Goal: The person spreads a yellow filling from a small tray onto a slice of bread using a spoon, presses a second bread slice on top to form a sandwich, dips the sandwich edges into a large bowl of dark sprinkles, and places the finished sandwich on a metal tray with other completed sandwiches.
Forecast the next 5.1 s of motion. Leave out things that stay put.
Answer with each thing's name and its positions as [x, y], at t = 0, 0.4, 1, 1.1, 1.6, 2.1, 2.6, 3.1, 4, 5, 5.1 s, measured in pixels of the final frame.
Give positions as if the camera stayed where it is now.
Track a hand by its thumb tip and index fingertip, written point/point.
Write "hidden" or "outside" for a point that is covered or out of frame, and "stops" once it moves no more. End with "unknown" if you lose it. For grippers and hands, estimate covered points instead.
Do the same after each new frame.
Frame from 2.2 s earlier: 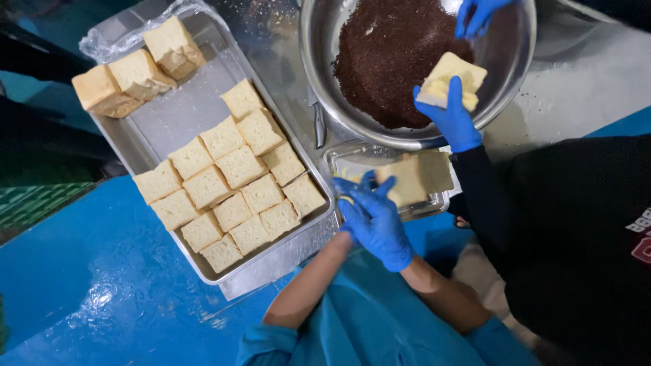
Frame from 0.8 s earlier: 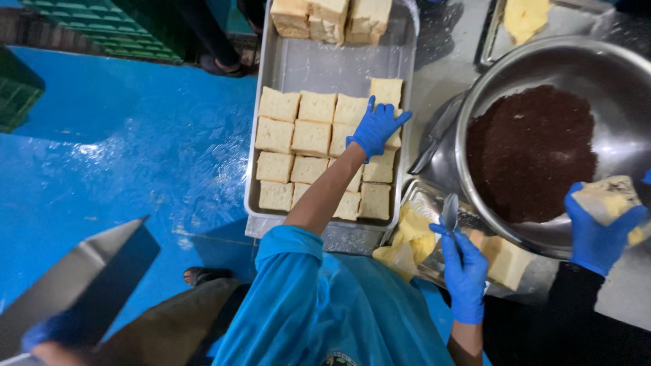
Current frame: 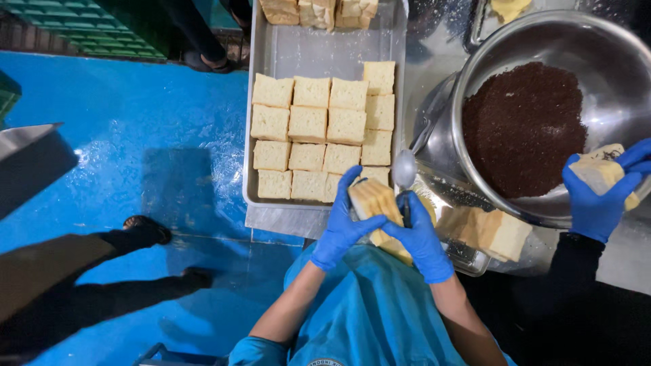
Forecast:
metal spoon: [405, 175] [414, 184] [445, 200] [452, 201] [424, 196] [434, 209] [439, 202] [406, 208] [394, 222] [441, 232] [461, 203]
thick split bread slice: [374, 205] [380, 219] [368, 208] [360, 208] [363, 214] [359, 201] [358, 203] [379, 204] [382, 210] [370, 216] [370, 215]
left hand: [378, 216]/[355, 171] [370, 219]/[368, 182] [346, 207]/[345, 188] [339, 207]/[337, 189] [339, 215]/[345, 196] [336, 203]/[342, 186] [340, 201]/[346, 187] [369, 203]/[366, 178] [375, 214]/[355, 188] [347, 217]/[346, 193] [345, 217]/[345, 194]
right hand: [380, 223]/[393, 205] [397, 222]/[402, 213] [442, 225]/[434, 211] [455, 218]/[451, 207] [443, 198]/[432, 194] [451, 216]/[445, 211] [453, 216]/[450, 212] [440, 223]/[433, 212] [420, 247]/[408, 222] [471, 247]/[456, 236] [479, 226]/[468, 216]

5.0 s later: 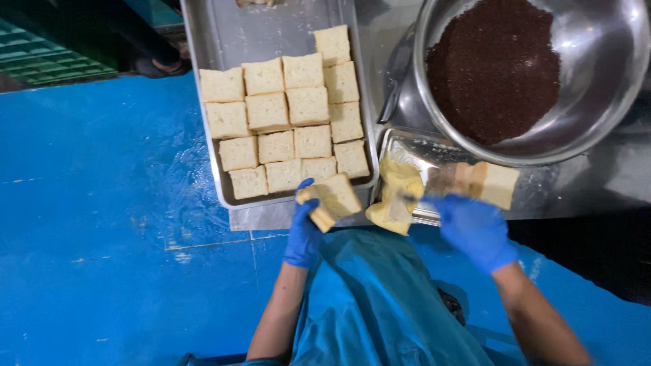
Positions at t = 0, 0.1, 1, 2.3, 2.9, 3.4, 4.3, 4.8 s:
metal spoon: [409, 198] [425, 165] [400, 187] [374, 222] [410, 177] [402, 204] [339, 223] [398, 175]
thick split bread slice: [331, 200] [328, 200] [329, 198] [353, 211] [327, 205] [318, 193] [324, 198] [321, 198]
left hand: [316, 203]/[311, 180] [313, 205]/[310, 181] [314, 204]/[310, 178] [340, 216]/[337, 188] [307, 209]/[300, 179] [293, 197]/[295, 174] [291, 204]/[300, 181] [284, 200]/[298, 182]
right hand: [439, 207]/[425, 199] [446, 184]/[435, 176] [435, 187]/[415, 185] [412, 233]/[389, 222] [428, 180]/[417, 174] [430, 202]/[416, 201] [382, 239]/[360, 227] [422, 180]/[412, 177]

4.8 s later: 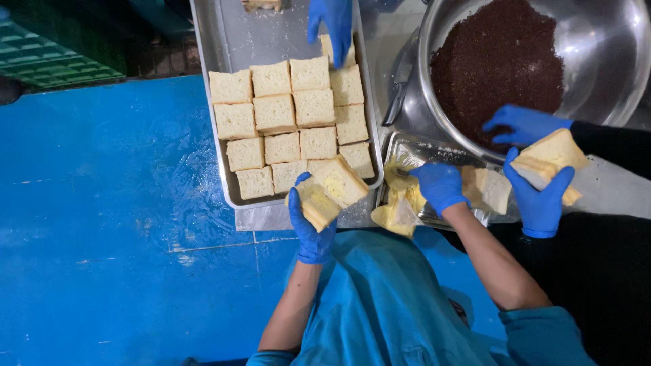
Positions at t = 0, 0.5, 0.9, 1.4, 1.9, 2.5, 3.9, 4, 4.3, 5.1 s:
metal spoon: [404, 172] [391, 200] [340, 217] [330, 197] [327, 216] [344, 197] [356, 231] [358, 217] [351, 231] [363, 240]
thick split bread slice: [329, 192] [320, 190] [322, 191] [334, 192] [329, 194] [333, 191] [337, 202] [340, 202] [343, 206] [348, 214]
left hand: [292, 193]/[306, 176] [282, 195]/[293, 176] [283, 197]/[295, 174] [290, 201]/[306, 174] [286, 207]/[301, 178] [297, 198]/[307, 179] [290, 207]/[313, 179] [292, 206]/[315, 177] [299, 211]/[320, 180] [302, 215]/[329, 187]
right hand: [428, 177]/[418, 174] [426, 193]/[409, 195] [387, 227]/[358, 215] [377, 221]/[356, 205] [372, 227]/[353, 219] [391, 214]/[361, 197] [390, 243]/[367, 229] [393, 240]/[368, 224] [392, 245]/[362, 231] [405, 257]/[367, 238]

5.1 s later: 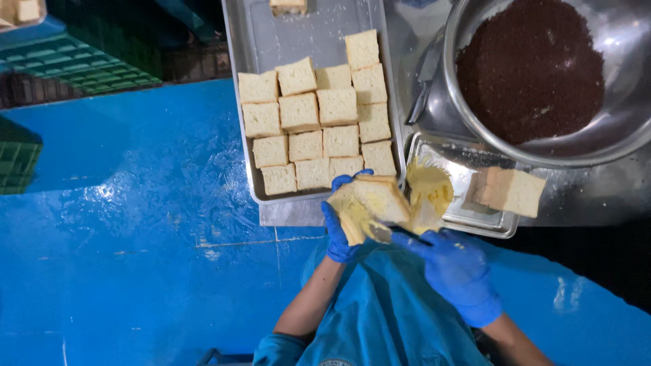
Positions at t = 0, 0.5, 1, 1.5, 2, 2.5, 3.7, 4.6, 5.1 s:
metal spoon: [380, 231] [400, 256] [495, 231] [589, 195] [581, 219] [572, 248] [472, 151] [444, 173] [402, 166]
thick split bread slice: [366, 206] [369, 207] [448, 232] [553, 192] [557, 179] stops
thick split bread slice: [338, 107] [338, 107] [338, 107] [338, 107] [338, 107] [355, 96] [364, 187] [338, 181] [363, 169]
left hand: [322, 205]/[348, 180] [314, 200]/[354, 175] [453, 223]/[440, 190] [572, 202]/[540, 162] [350, 121]/[341, 85] [360, 120]/[368, 67] [341, 184]/[351, 168] [294, 181]/[323, 164] [332, 171]/[340, 155]
right hand: [422, 248]/[384, 229] [449, 277]/[424, 256] [470, 251]/[473, 231] [557, 199]/[570, 190] [595, 238]/[605, 227] [505, 230]/[516, 214] [471, 182]/[465, 164] [465, 183]/[451, 179] [452, 182]/[429, 166]

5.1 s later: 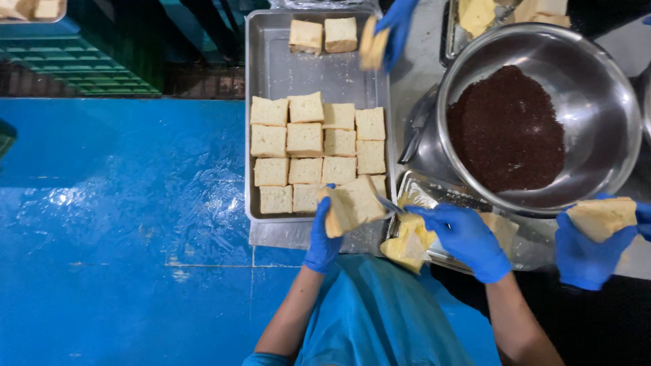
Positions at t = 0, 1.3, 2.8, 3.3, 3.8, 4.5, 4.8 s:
metal spoon: [390, 205] [422, 216] [376, 228] [377, 206] [391, 222] [418, 216] [417, 211]
thick split bread slice: [352, 204] [348, 208] [360, 214] [365, 214] [368, 217] [350, 208] [349, 207]
left hand: [325, 203]/[333, 189] [322, 204]/[332, 190] [341, 204]/[344, 191] [345, 205]/[351, 192] [350, 206]/[351, 191] [316, 204]/[337, 182] [314, 201]/[331, 177]
right hand: [432, 225]/[413, 208] [441, 217]/[432, 214] [406, 233]/[386, 222] [420, 221]/[398, 205] [430, 228]/[404, 215] [440, 224]/[426, 219] [444, 219]/[427, 215]

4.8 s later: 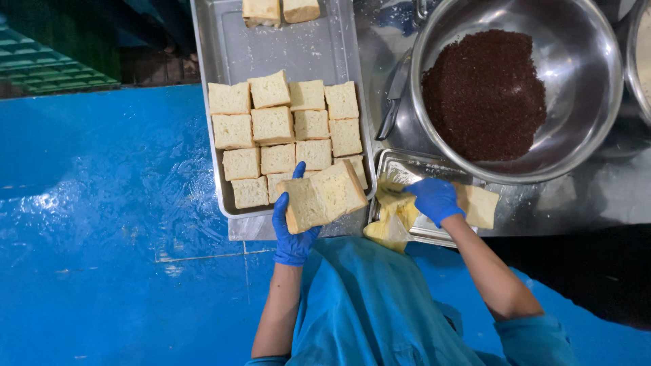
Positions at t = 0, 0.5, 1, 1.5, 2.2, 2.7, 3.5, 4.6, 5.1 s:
metal spoon: [398, 187] [386, 200] [341, 200] [415, 191] [407, 169] [393, 207] [337, 201] [392, 194] [389, 203]
thick split bread slice: [322, 196] [321, 183] [326, 186] [308, 182] [316, 181] [319, 180] [341, 188] [332, 189] [338, 187]
left hand: [284, 195]/[302, 165] [284, 189]/[298, 160] [289, 195]/[302, 164] [263, 192]/[289, 165] [266, 187]/[297, 162] [269, 185]/[300, 160] [294, 192]/[320, 168] [286, 190]/[313, 171] [294, 188]/[316, 168]
right hand: [425, 193]/[408, 190] [415, 207]/[401, 200] [366, 227]/[344, 208] [432, 200]/[423, 199] [427, 183]/[411, 173] [426, 203]/[408, 204] [376, 221]/[352, 207] [420, 190]/[402, 190] [419, 206]/[403, 202]

